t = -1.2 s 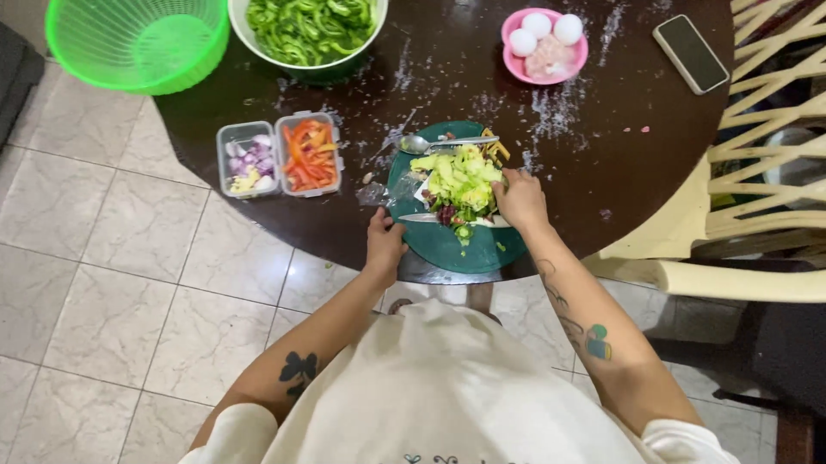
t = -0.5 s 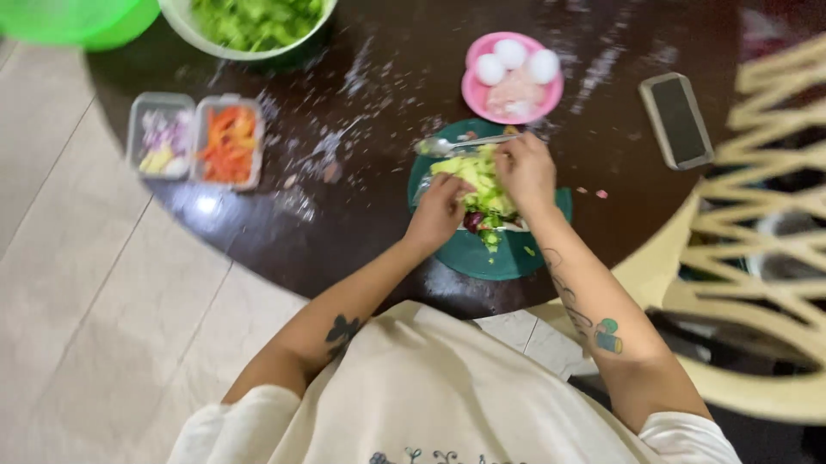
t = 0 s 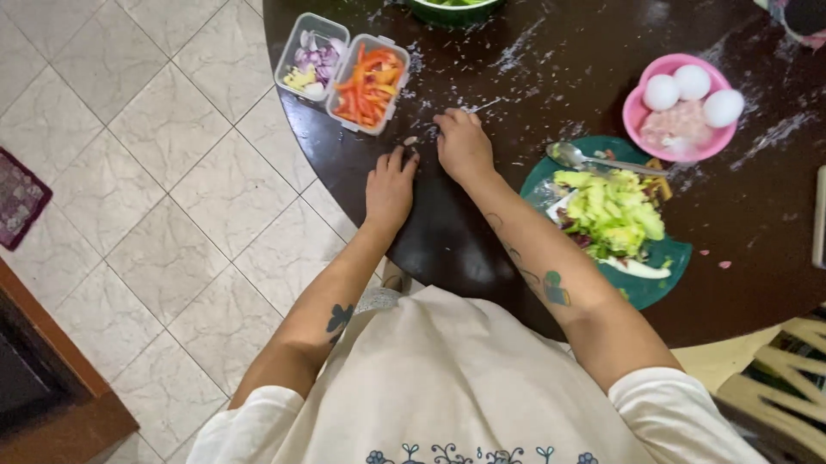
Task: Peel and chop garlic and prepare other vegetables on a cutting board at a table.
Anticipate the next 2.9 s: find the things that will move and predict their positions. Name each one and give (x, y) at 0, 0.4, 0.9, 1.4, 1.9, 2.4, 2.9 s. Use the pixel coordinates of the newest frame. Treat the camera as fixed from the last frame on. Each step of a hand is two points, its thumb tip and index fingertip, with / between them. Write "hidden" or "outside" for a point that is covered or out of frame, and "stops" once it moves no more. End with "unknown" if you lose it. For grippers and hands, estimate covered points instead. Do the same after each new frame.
pink bowl with eggs and meat: (681, 108) (681, 108) (681, 108) (687, 120) (525, 147) (504, 152) (489, 143)
left hand: (406, 175)/(411, 153) (492, 155)/(504, 145) (666, 206)/(660, 185) (649, 149)/(639, 132) (487, 172)/(479, 155) (441, 190)/(445, 181) (458, 120)/(461, 119)
right hand: (440, 135)/(438, 115) (515, 180)/(508, 174) (703, 179)/(716, 173) (698, 149)/(698, 149) (560, 163)/(560, 150) (527, 179)/(532, 175) (574, 85)/(591, 70)

